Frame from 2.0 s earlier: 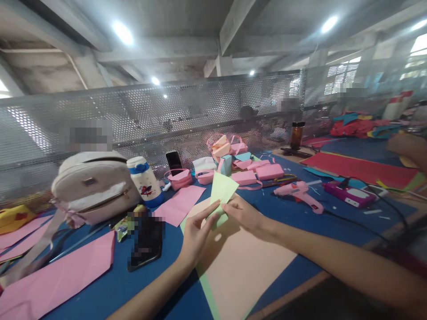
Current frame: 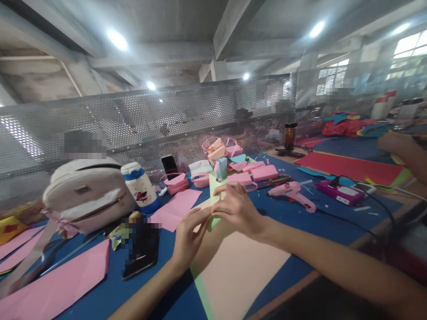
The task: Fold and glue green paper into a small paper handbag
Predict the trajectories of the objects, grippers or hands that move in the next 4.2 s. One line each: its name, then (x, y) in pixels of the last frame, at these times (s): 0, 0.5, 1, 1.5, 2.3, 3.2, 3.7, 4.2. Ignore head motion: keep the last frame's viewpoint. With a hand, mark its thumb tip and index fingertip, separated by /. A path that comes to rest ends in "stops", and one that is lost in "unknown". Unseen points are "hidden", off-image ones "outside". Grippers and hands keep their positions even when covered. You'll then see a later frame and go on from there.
light green folded paper: (216, 200) (220, 222) (218, 238) (215, 233) (216, 196) (213, 200) (208, 199) (208, 199)
left hand: (211, 218)/(216, 211) (207, 210)/(212, 214) (204, 218)/(207, 225) (204, 216)/(207, 224) (209, 219)/(211, 207) (211, 225)/(211, 206) (209, 224)/(216, 210) (212, 226)/(213, 208)
right hand: (212, 210)/(212, 210) (215, 208)/(212, 212) (213, 230)/(211, 224) (213, 221)/(217, 222) (206, 220)/(207, 222) (210, 219)/(208, 222) (212, 215)/(209, 219) (211, 215)/(208, 218)

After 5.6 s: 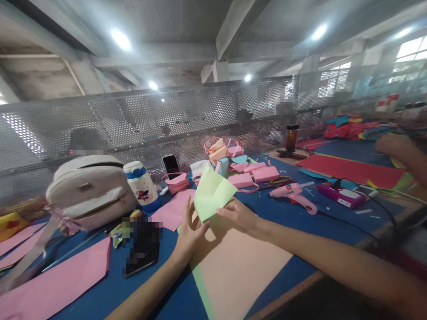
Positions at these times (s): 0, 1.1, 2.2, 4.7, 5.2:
light green folded paper: (213, 194) (210, 194) (211, 194) (232, 209) (225, 204)
left hand: (209, 217)/(189, 194) (206, 212)/(190, 198) (205, 211)/(193, 198) (226, 233)/(222, 235) (211, 217)/(212, 225)
right hand: (212, 211)/(216, 220) (213, 207)/(218, 210) (214, 207)/(219, 210) unknown

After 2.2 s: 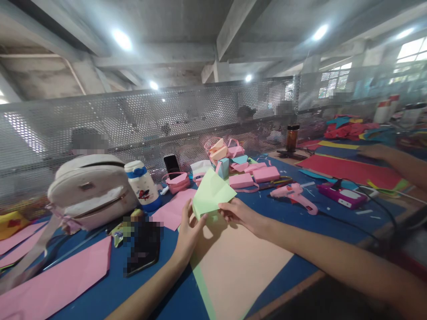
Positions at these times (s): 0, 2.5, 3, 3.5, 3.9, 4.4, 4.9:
light green folded paper: (212, 194) (233, 209) (225, 204) (216, 197) (213, 196) (210, 198) (207, 203)
left hand: (205, 211)/(194, 197) (227, 232)/(223, 235) (212, 217)/(212, 225) (207, 215)/(205, 221) (207, 217)/(208, 220) (209, 218)/(212, 210) (191, 203)/(189, 196)

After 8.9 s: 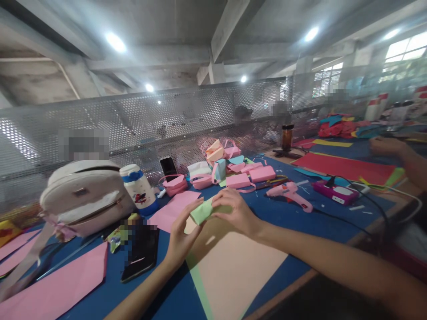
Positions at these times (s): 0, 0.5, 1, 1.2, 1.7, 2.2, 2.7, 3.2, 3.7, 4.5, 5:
light green folded paper: (208, 209) (208, 209) (210, 214) (210, 215) (210, 218) (212, 211) (212, 211) (210, 212) (216, 212) (220, 211) (213, 210)
pink hot glue gun: (289, 192) (289, 192) (289, 192) (289, 192) (289, 192) (289, 192) (289, 192) (289, 192) (289, 192) (287, 192) (246, 217)
left hand: (203, 220)/(202, 203) (202, 219)/(195, 198) (204, 220)/(210, 218) (203, 219)/(209, 217) (204, 220)/(209, 216) (203, 217)/(201, 205) (203, 218)/(200, 203) (202, 217)/(200, 208) (198, 218)/(196, 208) (202, 219)/(201, 209) (202, 222)/(201, 211)
right hand: (209, 215)/(210, 211) (209, 214)/(211, 212) (209, 217)/(213, 218) (209, 217)/(213, 216) (209, 216)/(212, 216) (213, 208)/(214, 205) (213, 208)/(216, 206) (212, 207)/(214, 208) (245, 199)/(244, 207) (278, 202)/(275, 208) (238, 226)/(236, 239)

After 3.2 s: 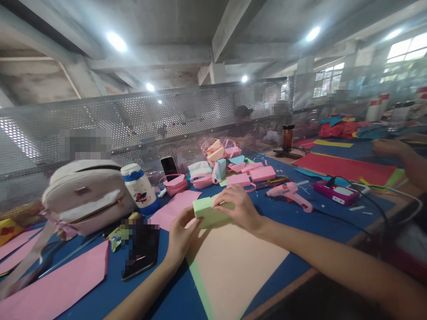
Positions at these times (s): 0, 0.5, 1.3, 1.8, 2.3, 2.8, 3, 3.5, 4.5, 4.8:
light green folded paper: (211, 212) (217, 212) (221, 211) (214, 210) (212, 211) (212, 210) (212, 210) (214, 211) stops
pink hot glue gun: (290, 192) (290, 192) (286, 192) (245, 217) (240, 217) (240, 216) (241, 216) (247, 215) (258, 213) (261, 213)
right hand: (212, 207)/(215, 208) (246, 199)/(245, 207) (279, 202)/(276, 208) (239, 226)/(237, 239) (236, 223)/(236, 241) (236, 223)/(242, 242) (237, 223)/(243, 242) (242, 222)/(251, 240) unknown

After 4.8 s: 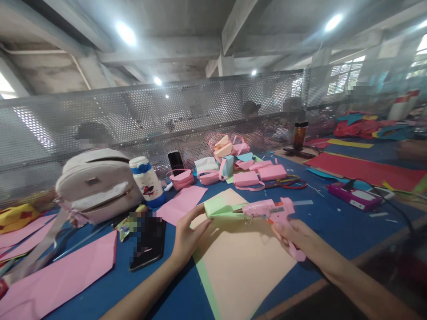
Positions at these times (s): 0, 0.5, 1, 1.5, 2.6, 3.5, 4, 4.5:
pink hot glue gun: (276, 213) (275, 211) (261, 210) (253, 210) (267, 211) (272, 212) (274, 216) (269, 210)
right hand: (271, 220)/(285, 245) (269, 219)/(285, 242) (256, 219)/(271, 241) (247, 220)/(261, 238) (260, 221)/(279, 243) (266, 223)/(279, 241) (265, 229)/(267, 239) (259, 222)/(267, 237)

